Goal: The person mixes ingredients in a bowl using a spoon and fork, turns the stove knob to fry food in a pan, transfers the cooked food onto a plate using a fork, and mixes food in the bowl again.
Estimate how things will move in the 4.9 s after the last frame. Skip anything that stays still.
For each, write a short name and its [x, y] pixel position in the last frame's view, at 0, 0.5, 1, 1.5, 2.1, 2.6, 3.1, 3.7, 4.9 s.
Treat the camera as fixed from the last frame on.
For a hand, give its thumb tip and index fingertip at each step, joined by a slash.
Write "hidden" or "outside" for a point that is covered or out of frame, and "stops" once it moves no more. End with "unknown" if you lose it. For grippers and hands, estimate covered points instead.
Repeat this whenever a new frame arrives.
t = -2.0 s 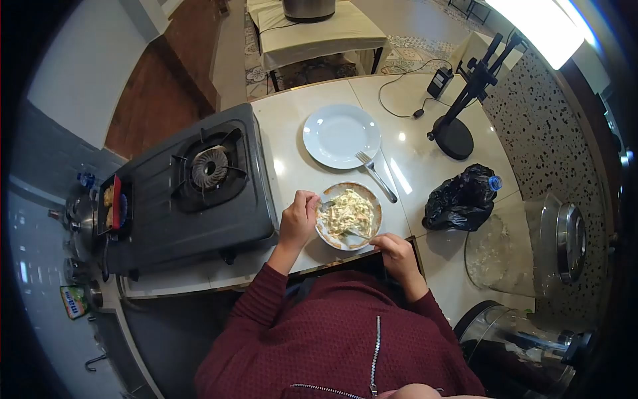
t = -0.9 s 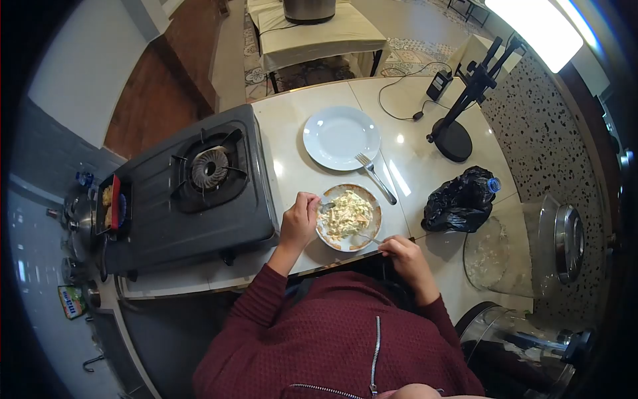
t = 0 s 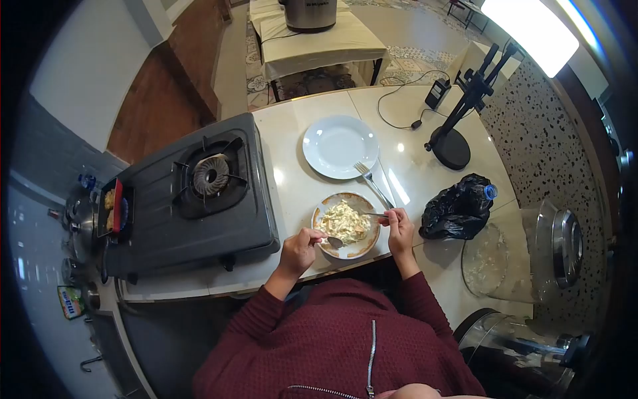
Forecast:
metal spoon: [325, 237] [326, 230] [319, 227] [314, 229] [320, 226] [320, 225] [314, 226] [323, 219] [331, 234]
small metal fork: [375, 214] [376, 223] [369, 239] [376, 224] [371, 219] [368, 235] [390, 226] [381, 228] [381, 237]
left hand: [315, 234]/[316, 235] [317, 227]/[316, 230] [303, 229]/[302, 231] [300, 229]/[301, 230] [310, 224]/[310, 225] [309, 228]/[308, 229] [304, 227]/[304, 227] [311, 216]/[310, 218] [321, 265]/[324, 260]
right hand: [392, 212]/[388, 214] [395, 221]/[389, 224] [384, 244]/[382, 243] [390, 230]/[389, 229] [388, 215]/[382, 218] [378, 242]/[378, 240] [402, 228]/[401, 228] [401, 225]/[394, 227] [397, 249]/[394, 244]

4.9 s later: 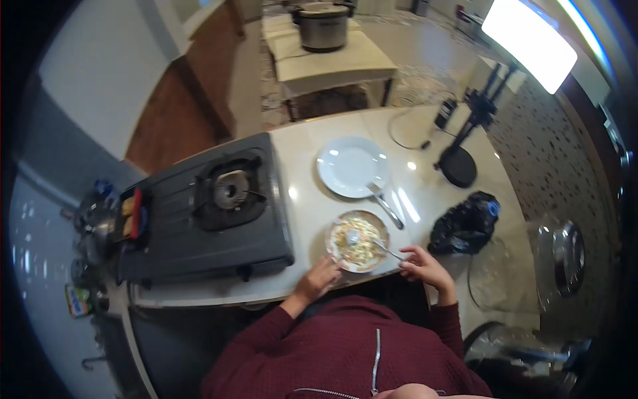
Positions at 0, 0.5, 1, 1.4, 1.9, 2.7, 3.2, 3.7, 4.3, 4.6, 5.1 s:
large metal fork: [386, 204] [385, 207] [388, 199] [406, 183] [378, 223] [230, 263] [223, 267] [226, 266] [227, 267] [228, 269] [192, 309]
left hand: [334, 278]/[337, 274] [313, 326]/[312, 321] [299, 384]/[297, 391] outside [202, 376]/[206, 376] [143, 284]/[146, 286] [143, 285]/[151, 288] [143, 284]/[151, 289] [144, 284]/[151, 289] [146, 285]/[148, 289] [158, 332]/[161, 332]
right hand: [406, 263]/[403, 258] [400, 219]/[406, 212] [401, 205]/[404, 207] [414, 189]/[412, 195] [395, 243]/[389, 240] [262, 275]/[264, 281] [257, 279]/[258, 285] [261, 278]/[262, 284] [261, 277]/[263, 283] [260, 278]/[262, 285] [224, 316]/[223, 320]

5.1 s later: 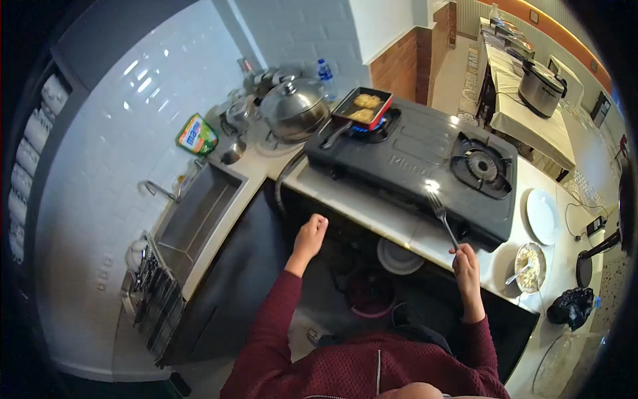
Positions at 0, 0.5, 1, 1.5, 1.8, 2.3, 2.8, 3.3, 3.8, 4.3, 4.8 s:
large metal fork: [447, 224] [314, 240] [289, 229] [350, 169] [358, 120] [348, 102] [369, 95] [359, 103] [361, 108] [359, 105] [365, 87]
golden fritter: [362, 116] [362, 116] [362, 116] [362, 116] [362, 116] [362, 116] [362, 116] [354, 109] [349, 108] [344, 96] [339, 96]
left hand: [326, 221]/[323, 223] [227, 316]/[230, 314] [210, 292]/[213, 292] [243, 212]/[245, 219] [280, 176]/[281, 182] [315, 139]/[327, 156] [320, 139]/[329, 155] stops
right hand: [460, 251]/[453, 254] [323, 272]/[318, 270] [293, 257]/[289, 255] [354, 191]/[349, 190] [362, 142]/[369, 143] [353, 113]/[359, 115] [382, 91]/[382, 98] [375, 92]/[373, 100] [380, 94]/[379, 102] [380, 96]/[378, 102] [374, 83]/[376, 87]

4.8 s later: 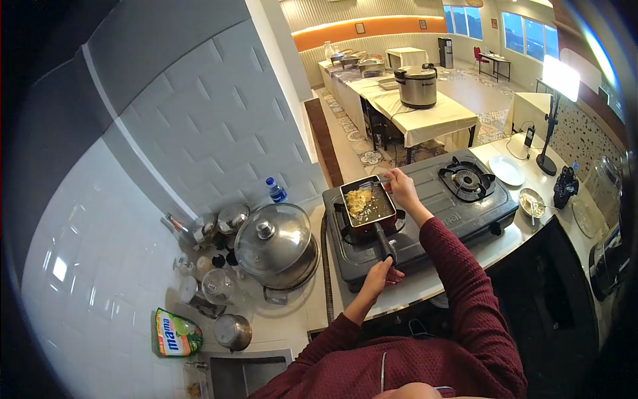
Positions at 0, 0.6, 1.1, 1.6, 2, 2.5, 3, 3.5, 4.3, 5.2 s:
large metal fork: [378, 183] [384, 197] [383, 198] [384, 195] [379, 196] [377, 190] [373, 178] [367, 182] [372, 191] [386, 209]
golden fritter: [356, 205] [367, 216] stops
right hand: [388, 173]/[387, 176] [398, 183]/[397, 187] [397, 183]/[398, 187] [396, 177]/[397, 183] [392, 182]/[391, 187] [389, 177]/[388, 180] [384, 165]/[384, 168] [377, 182]/[373, 178] [378, 191]/[375, 189] [397, 213]/[394, 208]

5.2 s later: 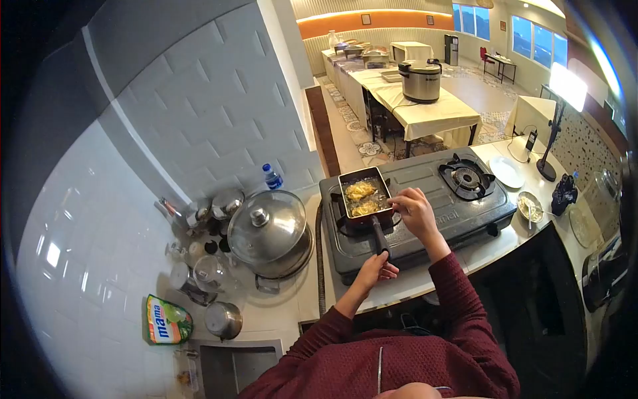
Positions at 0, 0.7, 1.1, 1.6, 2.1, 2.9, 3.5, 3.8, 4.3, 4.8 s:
large metal fork: [385, 202] [398, 210] [397, 210] [394, 211] [387, 217] [393, 209] [383, 217] [387, 213] [399, 206] [385, 215]
golden fritter: [365, 207] [375, 206] [374, 206] [367, 209] [369, 207] [374, 204] [365, 208] [370, 206] [378, 203] [363, 207]
right hand: [396, 207]/[393, 202] [412, 219]/[409, 211] [410, 222]/[406, 213] [405, 224]/[400, 215] [399, 227]/[394, 222] [407, 224]/[402, 216] [397, 227]/[392, 221] [400, 224]/[395, 219] [410, 217]/[407, 211] [397, 227]/[393, 220]

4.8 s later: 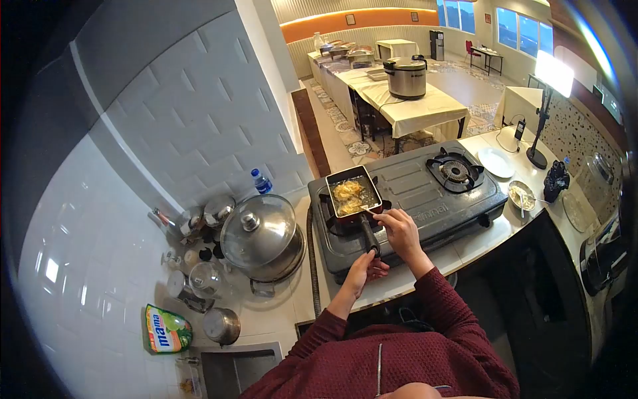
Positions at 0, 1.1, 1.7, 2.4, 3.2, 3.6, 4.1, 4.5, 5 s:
large metal fork: [371, 212] [382, 202] [370, 211] [379, 207] [374, 210] [372, 208] [375, 210] [386, 202] [375, 209]
golden fritter: [350, 205] [364, 201] [351, 206] [361, 202] [351, 206] [350, 207] [357, 204] [364, 201] [355, 204]
right hand: [384, 223]/[379, 217] [394, 213]/[390, 207] [383, 222]/[379, 215] [393, 217]/[388, 212] [389, 221]/[383, 215] [386, 218]/[381, 213] [389, 219]/[383, 215] [397, 212]/[394, 206] [388, 220]/[383, 215]

